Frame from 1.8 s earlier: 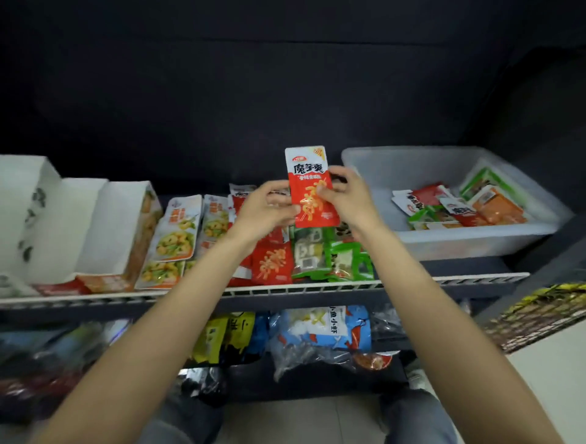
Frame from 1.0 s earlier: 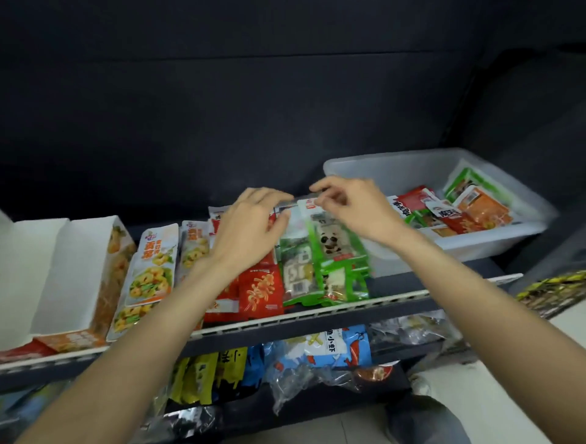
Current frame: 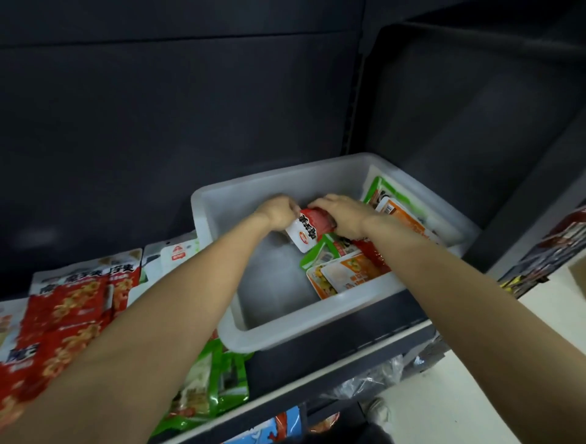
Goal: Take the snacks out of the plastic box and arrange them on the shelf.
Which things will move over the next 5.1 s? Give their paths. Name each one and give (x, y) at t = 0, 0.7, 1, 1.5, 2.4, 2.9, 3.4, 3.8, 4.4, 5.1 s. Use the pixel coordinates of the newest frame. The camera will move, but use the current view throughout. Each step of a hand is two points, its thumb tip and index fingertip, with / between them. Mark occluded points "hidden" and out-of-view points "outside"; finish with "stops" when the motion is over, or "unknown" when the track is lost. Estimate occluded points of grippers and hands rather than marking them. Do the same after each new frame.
red konjac snack packet: (311, 227) (168, 218) (54, 305) stops
red konjac snack packet: hidden (320, 223) (320, 223) (320, 223) (316, 225) (263, 188) (49, 335) (18, 417) (9, 401) (9, 401)
red konjac snack packet: (372, 253) (372, 253) (372, 253) (372, 253) (372, 253) (372, 253) (372, 253) (372, 253) (372, 253) (364, 229)
left hand: (297, 212)/(299, 214) (144, 250)/(137, 214) (38, 348)/(24, 311) (21, 311)/(39, 284) (301, 233)/(299, 227) (220, 171)/(218, 147) (23, 353)/(15, 313) outside (250, 246)/(264, 216) (348, 229)/(336, 233)
right hand: (329, 228)/(308, 203) (164, 241)/(178, 214) (42, 319)/(71, 278) (88, 294)/(78, 287) (318, 241)/(308, 217) (277, 182)/(279, 180) (44, 334)/(67, 287) (33, 412)/(44, 378) (312, 239)/(304, 231) (363, 215)/(362, 200)

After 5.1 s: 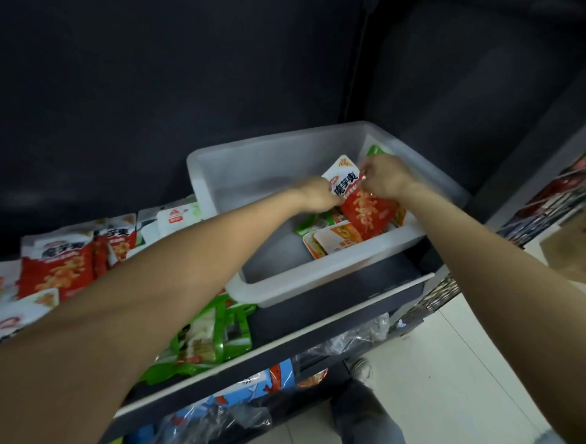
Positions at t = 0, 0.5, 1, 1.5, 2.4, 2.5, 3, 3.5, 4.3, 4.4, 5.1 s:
red konjac snack packet: (359, 197) (182, 188) (46, 262) (62, 259) stops
orange and white snack packet: (339, 237) (339, 237) (339, 237) (339, 237) (351, 224) (346, 205) (261, 206) (29, 252) outside outside outside
left hand: (343, 197)/(332, 201) (177, 209)/(165, 178) (18, 343)/(15, 307) (2, 310)/(27, 278) (343, 242)/(341, 212) (333, 223)/(330, 199) (214, 198)/(229, 189) (36, 263)/(32, 234) outside outside (286, 214)/(290, 184)
right hand: (358, 183)/(358, 168) (199, 210)/(216, 168) (61, 267)/(79, 236) (65, 250)/(61, 240) (361, 235)/(345, 213) (355, 217)/(351, 202) (291, 189)/(300, 184) (71, 299)/(78, 289) outside outside (310, 218)/(304, 200)

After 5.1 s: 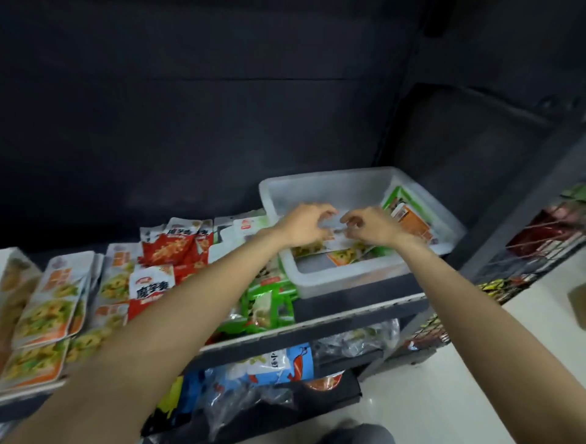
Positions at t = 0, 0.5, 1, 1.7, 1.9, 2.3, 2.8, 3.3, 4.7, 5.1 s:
orange and white snack packet: (316, 245) (329, 226) (270, 219) (71, 307) (81, 313) (86, 317) (99, 321) stops
orange and white snack packet: (350, 254) (350, 254) (350, 254) (350, 254) (350, 254) (350, 254) (350, 254) (355, 242) (77, 291) (67, 295)
left hand: (330, 230)/(334, 210) (344, 237)/(334, 211) (271, 220)/(268, 189) (41, 364)/(45, 319) (59, 357)/(62, 322) (69, 347)/(71, 312) (220, 256)/(230, 241) (366, 255)/(355, 221) (41, 353)/(37, 310) (51, 356)/(52, 321)
right hand: (346, 235)/(342, 222) (348, 224)/(348, 203) (273, 230)/(289, 199) (75, 322)/(95, 285) (74, 342)/(80, 301) (96, 331)/(95, 300) (268, 246)/(259, 235) (369, 235)/(374, 213) (56, 342)/(79, 276) (82, 316)/(70, 286)

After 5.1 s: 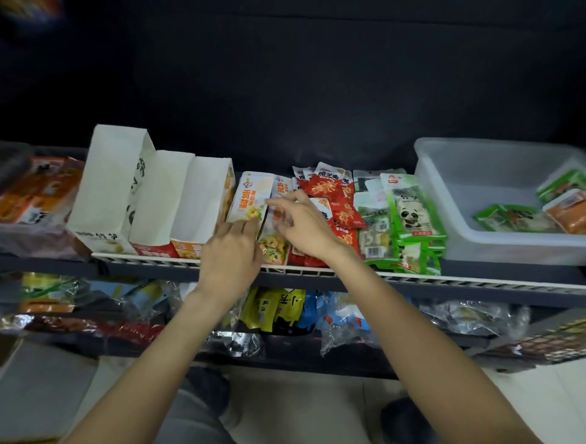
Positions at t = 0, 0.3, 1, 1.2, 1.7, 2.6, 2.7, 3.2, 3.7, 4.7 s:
orange and white snack packet: hidden hidden hidden hidden hidden (532, 205) (533, 206) (519, 193) (466, 159) (246, 206)
orange and white snack packet: (568, 211) (568, 211) (565, 218) (557, 216) (561, 201) (466, 190) stops
green panda snack packet: (518, 219) (518, 219) (518, 230) (509, 227) (502, 196) hidden hidden hidden hidden (489, 199)
green panda snack packet: hidden hidden (520, 232) (520, 232) (531, 229) (530, 232) (526, 234) (492, 216) stops
left hand: (253, 244)/(253, 220) (390, 204)/(398, 192) (533, 247)/(548, 219) (516, 236)/(536, 215) (569, 243)/(582, 229) (528, 249)/(554, 226) (520, 250)/(547, 229) (502, 207)/(509, 206) (461, 151)/(469, 143) (251, 237)/(248, 220)
right hand: (274, 221)/(266, 196) (396, 198)/(385, 191) (581, 204)/(581, 185) (577, 209)/(582, 190) (574, 230)/(566, 202) (555, 216)/(561, 197) (542, 224)/(546, 209) (527, 217)/(526, 181) (510, 178)/(501, 143) (263, 223)/(258, 202)

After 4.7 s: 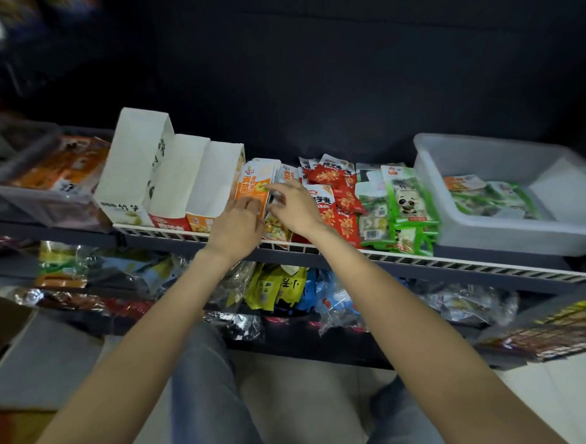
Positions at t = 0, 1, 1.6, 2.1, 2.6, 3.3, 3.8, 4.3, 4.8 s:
orange and white snack packet: (462, 183) (462, 183) (462, 180) (464, 162) (389, 140) (274, 163) stops
left hand: (259, 214)/(257, 200) (274, 193)/(267, 172) (469, 174)/(478, 157) (463, 162)/(460, 163) (379, 122)/(378, 111) (273, 184)/(267, 175) (427, 159)/(438, 149) (482, 197)/(488, 166) (473, 200)/(463, 190)
right hand: (271, 203)/(266, 184) (292, 190)/(282, 171) (483, 177)/(474, 173) (491, 152)/(488, 147) (405, 148)/(420, 126) (285, 160)/(281, 158) (450, 149)/(440, 144) (487, 216)/(486, 179) (492, 209)/(493, 178)

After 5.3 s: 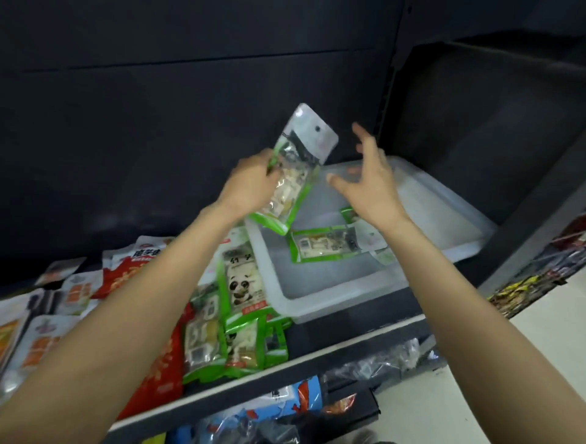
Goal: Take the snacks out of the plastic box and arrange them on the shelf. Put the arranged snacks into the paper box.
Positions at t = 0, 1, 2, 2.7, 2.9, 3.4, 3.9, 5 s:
green panda snack packet: (293, 169) (202, 294) (202, 294) (202, 294) hidden hidden hidden hidden
green panda snack packet: (337, 242) (337, 242) (213, 202) (233, 256) (233, 256) (233, 256) (233, 256) hidden
green panda snack packet: (364, 229) (364, 229) (364, 229) (364, 229) (364, 229) (372, 236) (338, 179) (222, 262)
left hand: (277, 168)/(278, 163) (219, 231)/(229, 212) (215, 225)/(205, 203) (220, 222)/(231, 209) (301, 209)/(312, 189) (350, 236)/(367, 194) (314, 187)/(312, 177) (218, 267)/(221, 250)
right hand: (327, 172)/(349, 124) (320, 216)/(307, 207) (230, 213)/(240, 166) (289, 216)/(283, 216) (358, 207)/(349, 205) (389, 252)/(394, 242) (355, 190)/(357, 183) (212, 294)/(237, 270)

